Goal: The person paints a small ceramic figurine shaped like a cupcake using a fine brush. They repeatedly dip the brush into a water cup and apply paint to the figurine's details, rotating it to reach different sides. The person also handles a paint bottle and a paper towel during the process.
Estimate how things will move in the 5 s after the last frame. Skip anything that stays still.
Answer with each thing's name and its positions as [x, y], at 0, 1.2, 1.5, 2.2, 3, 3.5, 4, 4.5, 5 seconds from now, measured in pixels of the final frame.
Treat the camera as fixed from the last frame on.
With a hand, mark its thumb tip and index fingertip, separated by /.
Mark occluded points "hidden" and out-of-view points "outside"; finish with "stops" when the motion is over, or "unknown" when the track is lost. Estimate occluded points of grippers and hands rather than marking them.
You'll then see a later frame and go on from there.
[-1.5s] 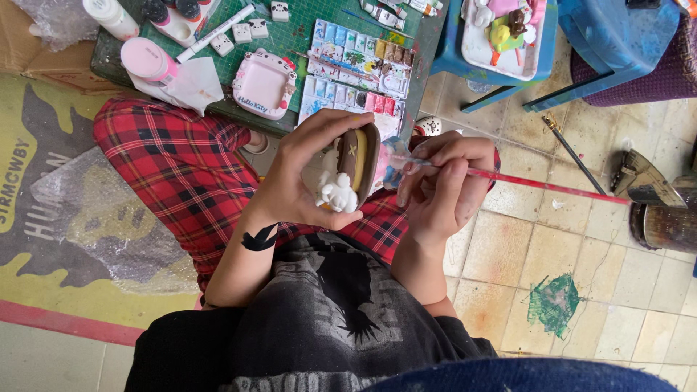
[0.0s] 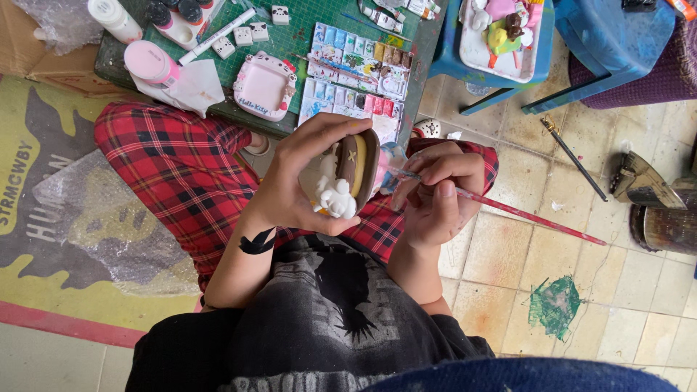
red-handled fine paintbrush: [493, 205] [485, 219] [487, 219] [489, 223] [486, 215] stops
right hand: [451, 183]/[433, 174] [447, 199]/[429, 188] [448, 198]/[432, 188] [450, 196]/[434, 186] [447, 191]/[431, 181] [444, 186]/[430, 177] [439, 186]/[425, 177] [444, 185]/[429, 176] [444, 191]/[428, 182]

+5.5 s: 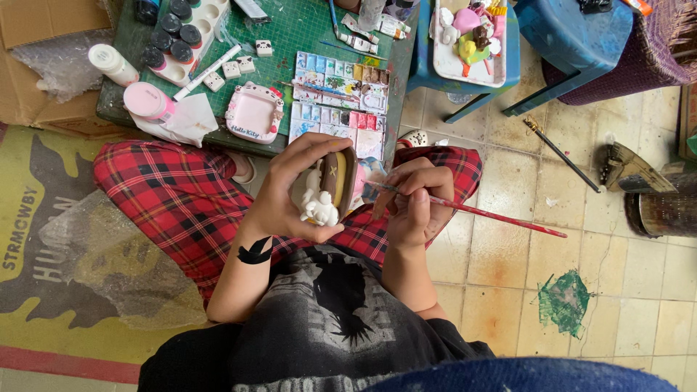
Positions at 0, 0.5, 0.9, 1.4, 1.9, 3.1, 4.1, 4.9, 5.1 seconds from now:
pink ceramic figurine with brown hat: [339, 186] [337, 167] [333, 164] [340, 160] [342, 160] [340, 163] [330, 152] [325, 130] [328, 124]
red-handled fine paintbrush: [465, 209] [477, 180] [458, 167] [469, 154] [465, 155] [463, 163] [492, 167] [462, 157] [462, 154]
left hand: [337, 230]/[347, 144] [333, 207]/[335, 125] [330, 195]/[335, 121] [339, 197]/[340, 123] [346, 197]/[343, 120] [343, 199]/[342, 123] [337, 191]/[327, 109] [325, 156]/[317, 100] [319, 148]/[319, 111]
right hand: [425, 190]/[410, 184] [461, 164]/[447, 162] [405, 158]/[400, 154] [401, 150]/[407, 147] [405, 148]/[411, 146] [399, 152]/[406, 152] [485, 136]/[486, 135] [452, 131]/[451, 127] [455, 130]/[448, 126]

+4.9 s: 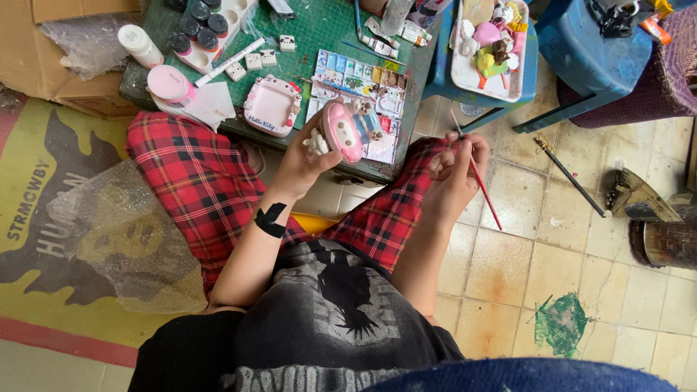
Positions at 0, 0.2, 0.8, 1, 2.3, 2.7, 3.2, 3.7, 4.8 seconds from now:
pink ceramic figurine with brown hat: [343, 132] [346, 126] [311, 118] [310, 119] [241, 141] [245, 142] [365, 153] [370, 165] [368, 174]
red-handled fine paintbrush: [476, 170] [476, 166] [434, 163] [432, 163] [462, 153] [473, 139] [457, 164] [466, 162] [475, 167]
left hand: [342, 157]/[338, 102] [335, 149]/[337, 112] [296, 138]/[295, 83] [298, 139]/[293, 83] [211, 143]/[234, 123] [215, 146]/[239, 125] [343, 157]/[348, 133] [359, 171]/[359, 141] [360, 177]/[361, 149]
right hand: [468, 144]/[466, 139] [470, 143]/[464, 138] [415, 137]/[414, 135] [411, 137]/[412, 130] [449, 141]/[444, 140] [468, 125]/[461, 128] [440, 153]/[439, 154] [429, 157]/[421, 163] [439, 155]/[430, 163]

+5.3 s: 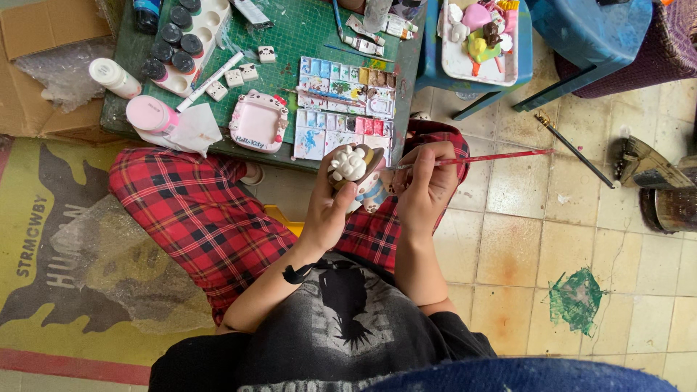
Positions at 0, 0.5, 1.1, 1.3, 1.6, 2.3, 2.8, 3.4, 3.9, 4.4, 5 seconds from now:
pink ceramic figurine with brown hat: [360, 175] [361, 177] [362, 179] [361, 179] [361, 179] [358, 178] [359, 179] [359, 181] [359, 182] [360, 186] [353, 189]
red-handled fine paintbrush: [468, 159] [468, 164] [467, 164] [466, 164] [473, 162] [461, 173] [467, 169] [470, 169] [470, 171] [473, 173] [466, 179]
left hand: [352, 184]/[352, 152] [350, 184]/[351, 153] [351, 186]/[353, 155] [350, 185]/[352, 153] [349, 186]/[351, 154] [349, 185]/[348, 153] [348, 185]/[348, 154] [347, 187]/[348, 155] [347, 187]/[346, 155] [345, 192]/[349, 158] [333, 194]/[346, 163]
right hand: [429, 152]/[420, 160] [433, 154]/[425, 162] [432, 157]/[423, 165] [430, 157]/[421, 165] [437, 151]/[427, 159] [415, 167]/[408, 173] [430, 158]/[421, 166] [437, 159]/[428, 165] [436, 159]/[427, 165] [447, 158]/[435, 166] [442, 168]/[433, 173]

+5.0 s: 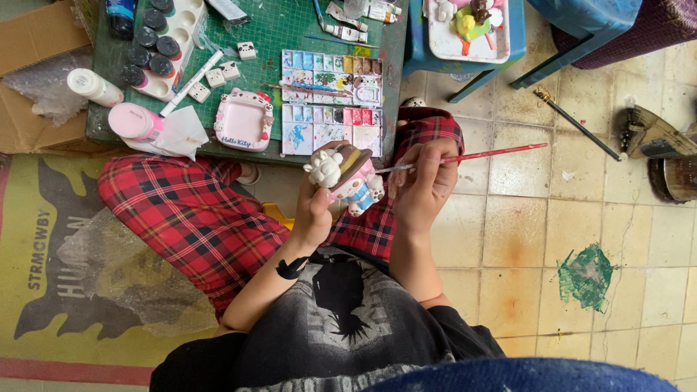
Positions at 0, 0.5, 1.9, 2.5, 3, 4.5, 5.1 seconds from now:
pink ceramic figurine with brown hat: [346, 179] [346, 181] [344, 179] [342, 175] [208, 143] [298, 136] [315, 148]
red-handled fine paintbrush: [460, 159] [462, 165] [459, 164] [454, 159] [423, 113] [405, 175] [418, 185]
left hand: [325, 185]/[337, 153] [327, 189]/[341, 150] [316, 180]/[343, 153] [311, 170]/[338, 149] [172, 155]/[194, 123] [279, 165]/[290, 124] [298, 182]/[312, 139]
right hand: [434, 150]/[425, 156] [431, 153]/[424, 160] [435, 151]/[426, 158] [447, 151]/[435, 154] [398, 105]/[396, 108] [401, 167]/[391, 166] [376, 175]/[378, 173]

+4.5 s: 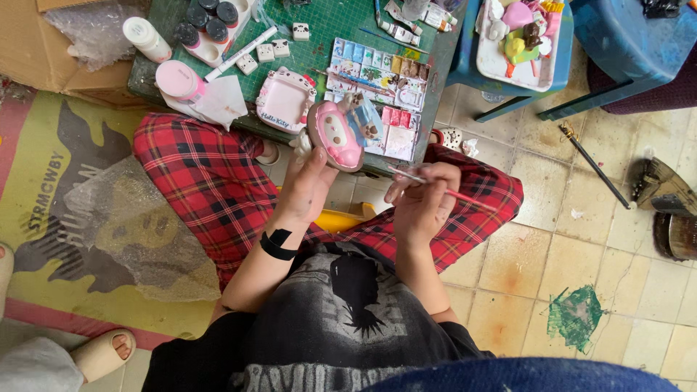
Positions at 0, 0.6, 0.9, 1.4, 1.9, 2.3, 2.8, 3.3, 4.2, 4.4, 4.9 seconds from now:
pink ceramic figurine with brown hat: [339, 132] [355, 146] [354, 146] [352, 145] [349, 144] [348, 148] [347, 148] [345, 148] stops
red-handled fine paintbrush: [438, 188] [451, 201] [452, 209] [453, 208] [448, 216] [449, 215] [450, 204] [447, 224] [438, 231] [440, 230] [438, 225]
left hand: [318, 157]/[330, 118] [334, 177]/[351, 137] [332, 178]/[349, 132] [328, 176]/[343, 128] [326, 177]/[342, 128] [325, 181]/[342, 128] [324, 181]/[340, 129] [327, 179]/[336, 130] [326, 176]/[335, 129] [324, 174]/[332, 130] [320, 176]/[334, 135]
right hand: [435, 181]/[425, 178] [411, 184]/[412, 182] [408, 187]/[411, 187] [409, 186]/[413, 184] [401, 193]/[407, 190] [398, 191]/[403, 189] [401, 183]/[403, 183] [394, 196]/[398, 194] [383, 195]/[393, 195] stops

